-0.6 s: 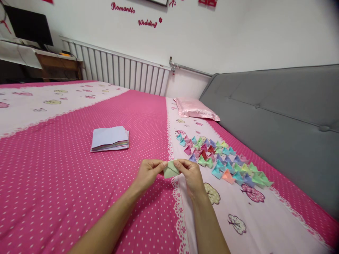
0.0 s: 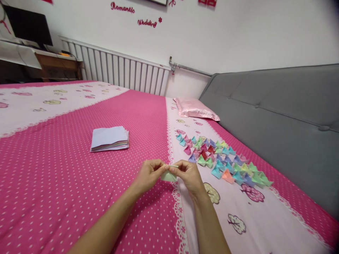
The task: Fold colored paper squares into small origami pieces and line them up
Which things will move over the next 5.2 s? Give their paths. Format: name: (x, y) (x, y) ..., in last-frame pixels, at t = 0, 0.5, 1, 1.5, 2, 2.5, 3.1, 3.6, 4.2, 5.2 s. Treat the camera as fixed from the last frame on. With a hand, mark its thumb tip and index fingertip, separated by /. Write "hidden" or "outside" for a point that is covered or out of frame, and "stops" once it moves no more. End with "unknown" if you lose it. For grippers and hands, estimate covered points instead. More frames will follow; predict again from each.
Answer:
light green origami paper: (169, 174) (164, 163) (167, 162) (168, 162) (168, 160) (168, 161) (167, 161) (169, 163) (172, 167) (170, 164)
left hand: (169, 166)/(164, 176) (172, 167)/(167, 169) (168, 165)/(167, 166) (169, 165)/(169, 163) (168, 161)/(169, 161) (167, 161)/(167, 160) (168, 162)/(164, 151) (169, 165)/(171, 165) (171, 165)/(173, 165) (169, 162)/(169, 158)
right hand: (170, 168)/(172, 169) (171, 161)/(172, 165) (171, 163)/(171, 163) (174, 162)/(174, 162) (172, 161)/(172, 165) (171, 161)/(175, 166) (171, 162)/(176, 160) (172, 165)/(171, 164) (175, 162)/(174, 163) (173, 161)/(173, 162)

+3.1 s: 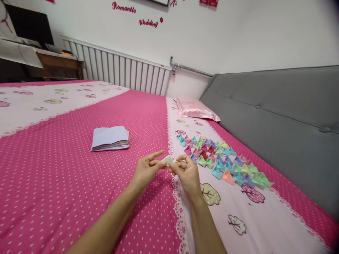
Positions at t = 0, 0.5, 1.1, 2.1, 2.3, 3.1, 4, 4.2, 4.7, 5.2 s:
light green origami paper: (168, 161) (170, 164) (172, 167) (170, 164) (171, 162) (171, 161) (166, 165) (165, 166) (164, 165) (166, 162)
left hand: (168, 162)/(164, 151) (170, 165)/(171, 165) (171, 165)/(173, 165) (170, 162)/(170, 159) (170, 163)/(171, 158) (168, 161)/(170, 157) (172, 167)/(175, 161) (170, 166)/(174, 163) (165, 168)/(172, 159) (168, 163)/(171, 155)
right hand: (171, 162)/(177, 160) (172, 165)/(171, 164) (175, 162)/(174, 163) (174, 161)/(173, 162) (175, 160)/(174, 161) (175, 161)/(175, 161) (171, 163)/(170, 162) (169, 163)/(169, 162) (167, 167)/(164, 160) (172, 164)/(167, 161)

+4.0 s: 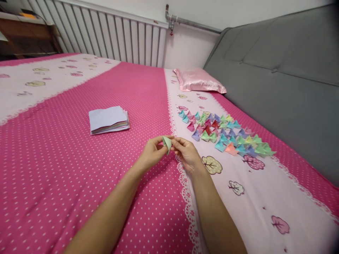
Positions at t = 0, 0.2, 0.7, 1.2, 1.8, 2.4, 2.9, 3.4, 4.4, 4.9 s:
light green origami paper: (167, 143) (166, 144) (165, 144) (166, 140) (170, 142) (172, 145) (169, 144) (147, 150) (141, 168) (119, 190)
left hand: (174, 145)/(177, 139) (171, 144)/(176, 141) (166, 146)/(173, 137) (169, 141)/(172, 133) (174, 146)/(170, 132) (178, 151)/(171, 154) (174, 148)/(169, 153) (153, 155)/(150, 157) (147, 174)/(146, 173) (117, 202)/(123, 193)
right hand: (172, 141)/(171, 140) (170, 141)/(170, 140) (169, 146)/(165, 139) (173, 142)/(168, 140) (173, 141)/(171, 140) (175, 139)/(176, 143) (172, 139)/(172, 142) (169, 146)/(169, 143) (200, 205)/(202, 185) (196, 205)/(200, 187)

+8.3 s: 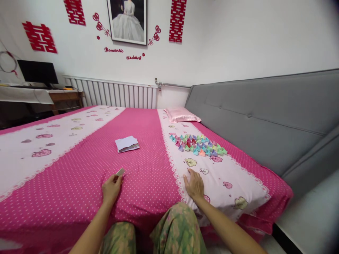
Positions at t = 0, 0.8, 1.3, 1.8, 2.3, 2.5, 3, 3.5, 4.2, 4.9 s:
light green origami paper: (120, 173) (121, 173) (121, 172) (121, 173) (127, 170) (129, 169) (152, 165) (160, 164) (165, 169) (159, 168)
right hand: (186, 175)/(188, 169) (186, 175)/(189, 170) (186, 176)/(188, 170) (187, 176)/(189, 170) (187, 175)/(189, 169) (187, 176)/(190, 170) (186, 176)/(188, 170) (179, 167)/(180, 162) (167, 165)/(165, 165) (161, 165)/(159, 165)

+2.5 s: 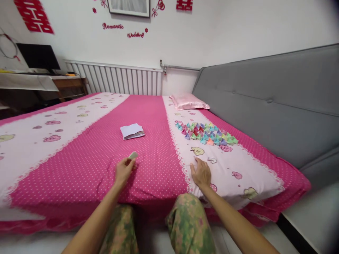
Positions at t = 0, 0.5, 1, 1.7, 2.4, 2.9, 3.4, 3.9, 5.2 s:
light green origami paper: (133, 156) (156, 153) (165, 152) (169, 156) (163, 156) stops
left hand: (135, 159)/(134, 161) (159, 155)/(159, 157) (167, 155)/(166, 158) (173, 159)/(172, 162) (166, 158)/(167, 158) (162, 157)/(163, 156) (164, 156)/(164, 155) (164, 156)/(165, 156) (159, 153)/(160, 153)
right hand: (192, 164)/(195, 158) (191, 164)/(193, 158) (184, 155)/(185, 150) (172, 153)/(169, 153) (165, 153)/(163, 153) (163, 157)/(161, 155) (164, 154)/(163, 154) (165, 154)/(163, 155) (169, 154)/(166, 152)

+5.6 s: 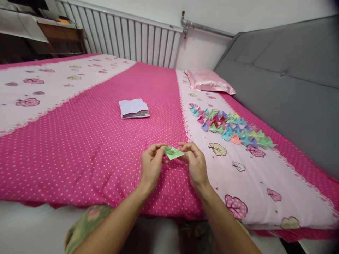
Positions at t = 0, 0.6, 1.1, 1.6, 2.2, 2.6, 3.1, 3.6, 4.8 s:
light green origami paper: (173, 152) (168, 150) (168, 151) (167, 147) (170, 152) (167, 150) (168, 154) (172, 160) (171, 166)
left hand: (165, 147)/(168, 145) (161, 145)/(164, 144) (163, 146)/(166, 145) (169, 149)/(166, 142) (171, 152)/(168, 146) (169, 152)/(167, 146) (169, 153)/(170, 146) (175, 159)/(173, 150) (170, 164)/(169, 155)
right hand: (186, 152)/(182, 152) (176, 158)/(172, 151) (174, 158)/(168, 156) (175, 158)/(169, 151) (170, 159)/(170, 148) (167, 161)/(169, 151) (175, 154)/(176, 151) (173, 155)/(175, 150) (171, 164)/(170, 156)

